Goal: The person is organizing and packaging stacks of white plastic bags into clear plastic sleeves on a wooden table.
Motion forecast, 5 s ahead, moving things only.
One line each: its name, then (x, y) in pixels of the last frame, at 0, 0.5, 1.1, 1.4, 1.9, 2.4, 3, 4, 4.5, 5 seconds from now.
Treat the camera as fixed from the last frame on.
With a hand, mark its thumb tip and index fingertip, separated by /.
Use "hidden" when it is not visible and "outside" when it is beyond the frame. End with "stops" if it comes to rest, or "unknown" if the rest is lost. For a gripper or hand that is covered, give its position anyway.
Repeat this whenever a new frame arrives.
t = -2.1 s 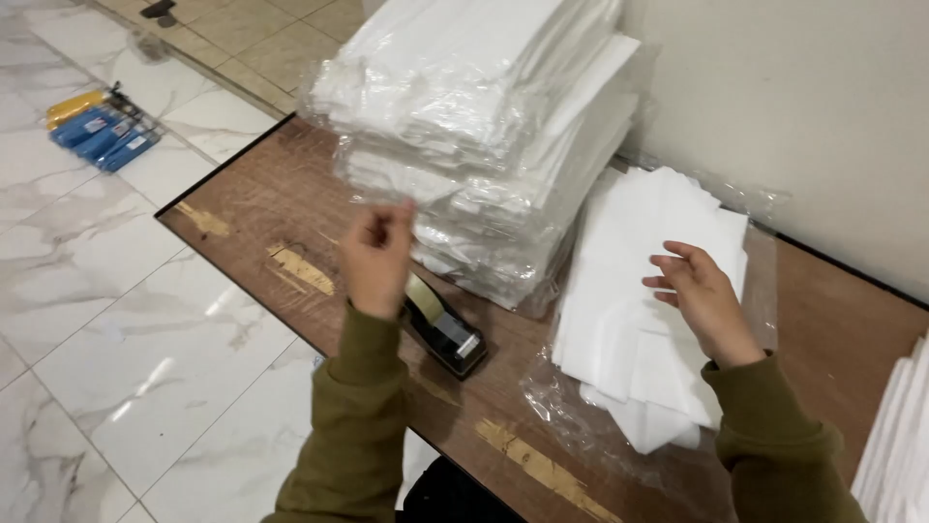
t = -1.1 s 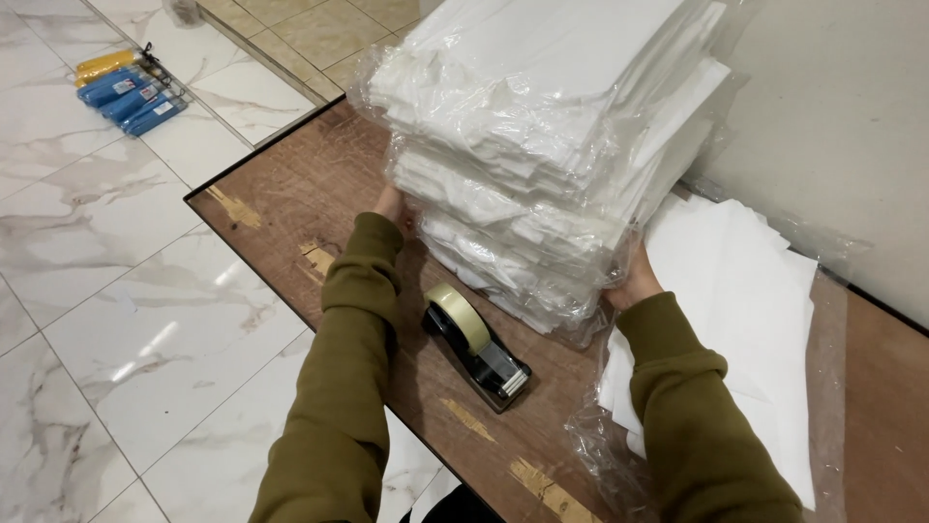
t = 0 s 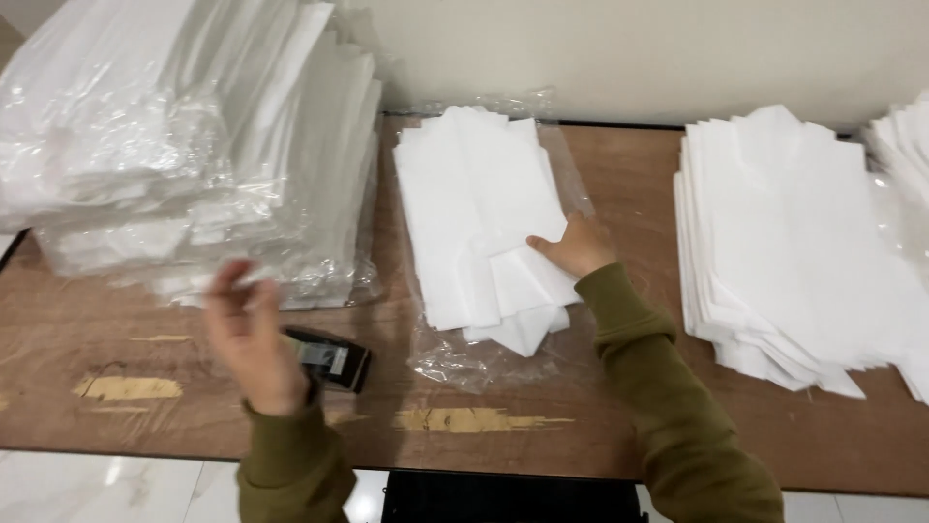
clear plastic sleeve of white bags: (491, 244) (491, 244) (483, 240) (480, 232) (493, 211) (497, 215) (500, 206) (512, 252) (504, 250) (481, 235)
bunch of white bags: (482, 221) (497, 225) (642, 225) (692, 342) (572, 417) (562, 425) (569, 383) (505, 248) (495, 239) (475, 214)
left hand: (269, 280)/(231, 260) (485, 297)/(448, 280) (501, 364)/(500, 323) (470, 303)/(519, 305) (506, 246)/(546, 211) (478, 239)/(546, 248) (503, 272)/(586, 254) (517, 391)/(569, 331) (507, 391)/(560, 334) (465, 331)/(502, 275)
right hand: (530, 238)/(570, 222) (574, 259)/(598, 251) (712, 314)/(728, 261) (791, 451)/(800, 374) (708, 520)/(693, 448) outside/(682, 455) (680, 486)/(683, 424) (588, 321)/(632, 295) (525, 371)/(573, 296) (482, 302)/(528, 273)

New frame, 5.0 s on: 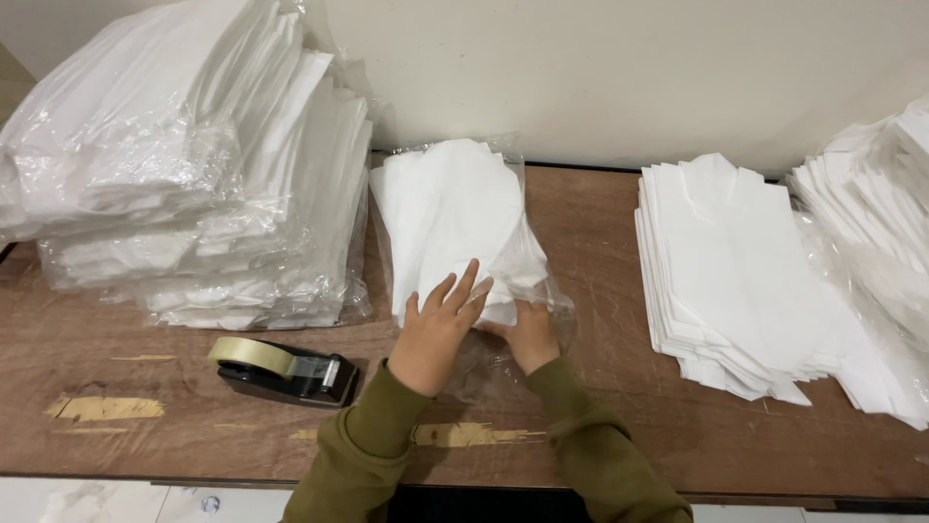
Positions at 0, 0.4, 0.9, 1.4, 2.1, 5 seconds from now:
bunch of white bags: (729, 269) (729, 269) (729, 269) (729, 269) (746, 259) hidden
left hand: (455, 340)/(489, 288) (477, 351)/(505, 316) (483, 346)/(506, 323) (621, 309)/(640, 293) (721, 309)/(676, 268) (446, 335)/(491, 312)
right hand: (470, 317)/(510, 293) (475, 338)/(525, 289) (494, 340)/(520, 291) (623, 358)/(605, 338) (809, 324)/(846, 328) unknown

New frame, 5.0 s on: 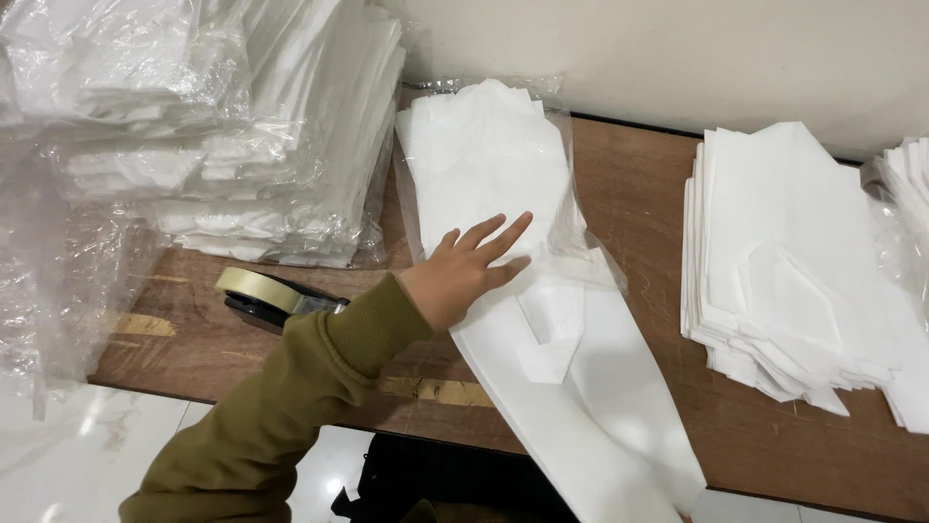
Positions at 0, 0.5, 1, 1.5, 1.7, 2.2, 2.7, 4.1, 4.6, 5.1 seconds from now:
clear plastic sleeve of white bags: (496, 196) (497, 201) (500, 210) (499, 219) (499, 224) (495, 223) (495, 220) (483, 203) stops
bunch of white bags: hidden hidden (536, 361) (510, 272) (499, 231) (494, 226) (494, 202) (485, 184) stops
left hand: (463, 288)/(514, 269) (429, 320)/(468, 282) (440, 336)/(495, 296) (444, 339)/(506, 303) (441, 346)/(509, 304) (454, 342)/(498, 295) (430, 337)/(476, 290) (409, 321)/(428, 267) (411, 321)/(426, 271) (424, 324)/(420, 273)

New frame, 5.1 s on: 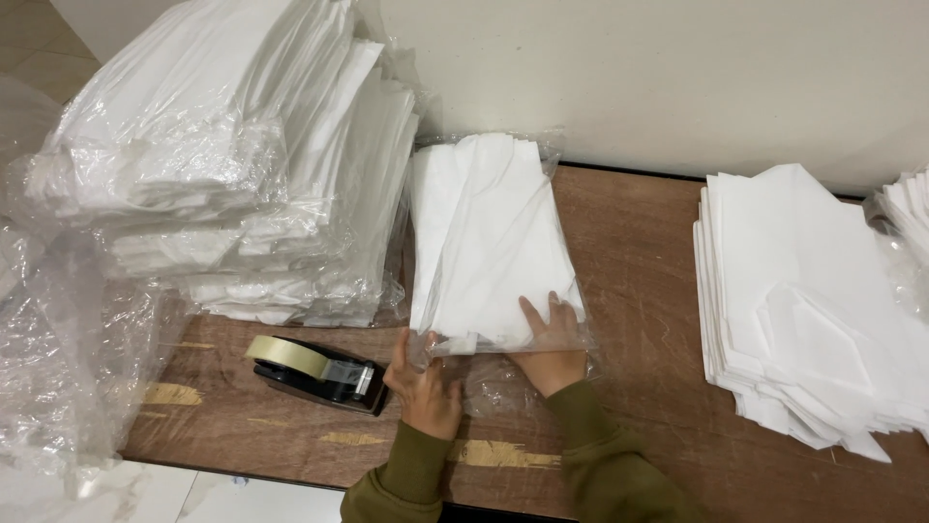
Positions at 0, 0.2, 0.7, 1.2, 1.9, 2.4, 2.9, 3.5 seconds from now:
clear plastic sleeve of white bags: (493, 259) (492, 256) (494, 259) (499, 267) (516, 278) stops
bunch of white bags: (798, 298) (798, 298) (798, 298) (798, 298) (798, 298) (807, 294) (800, 303) (826, 319)
left hand: (445, 383)/(441, 333) (467, 387)/(443, 336) (470, 399)/(438, 329) (471, 399)/(457, 344) (741, 348)/(740, 325) (781, 353)/(739, 314) (759, 365)/(720, 331) (780, 360)/(762, 323)
right hand: (502, 347)/(523, 300) (508, 336)/(524, 297) (479, 340)/(531, 288) (492, 359)/(558, 299) (794, 409)/(782, 365) outside outside outside

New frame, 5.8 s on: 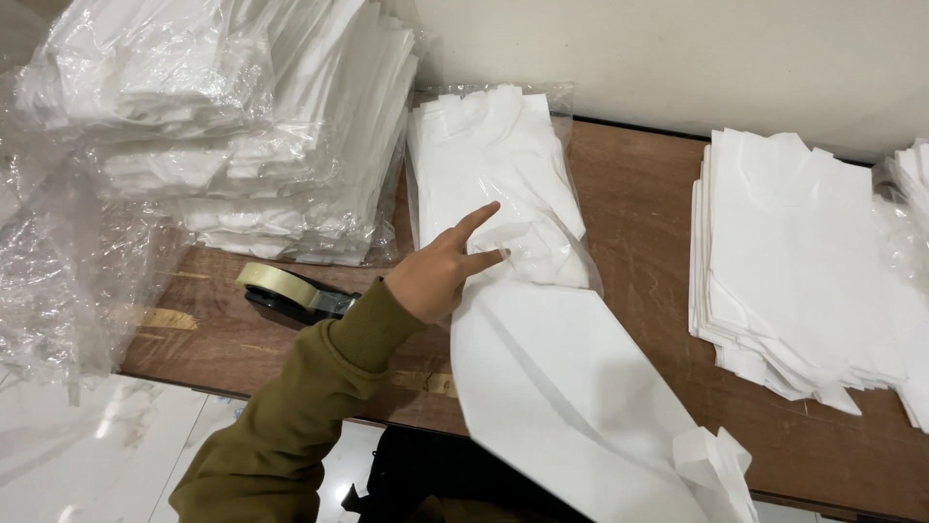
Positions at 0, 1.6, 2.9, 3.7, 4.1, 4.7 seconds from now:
bunch of white bags: hidden (529, 367) (504, 206) (498, 200) (483, 184) (487, 191)
left hand: (467, 269)/(503, 254) (469, 303)/(516, 291) (478, 323)/(507, 313) (458, 327)/(423, 279) (424, 286)/(418, 259) (424, 286)/(408, 251)

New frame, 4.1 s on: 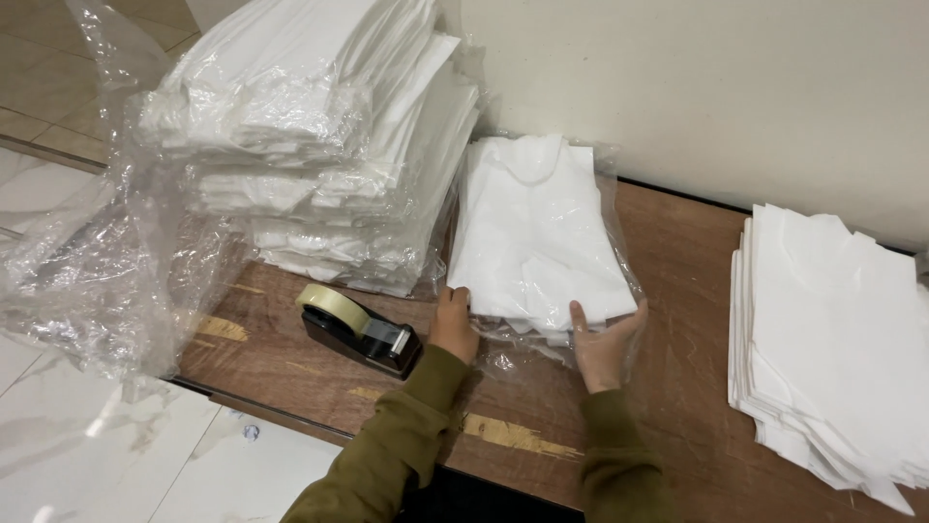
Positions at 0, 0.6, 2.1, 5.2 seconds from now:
clear plastic sleeve of white bags: (540, 250) (548, 255) (555, 265) (556, 249)
bunch of white bags: (839, 337) (839, 337) (888, 343) hidden
left hand: (469, 324)/(466, 296) (471, 324)/(460, 288) (804, 363)/(779, 322) (485, 320)/(545, 308)
right hand: (571, 306)/(638, 301) (570, 343)/(635, 310) (912, 429)/outside unknown

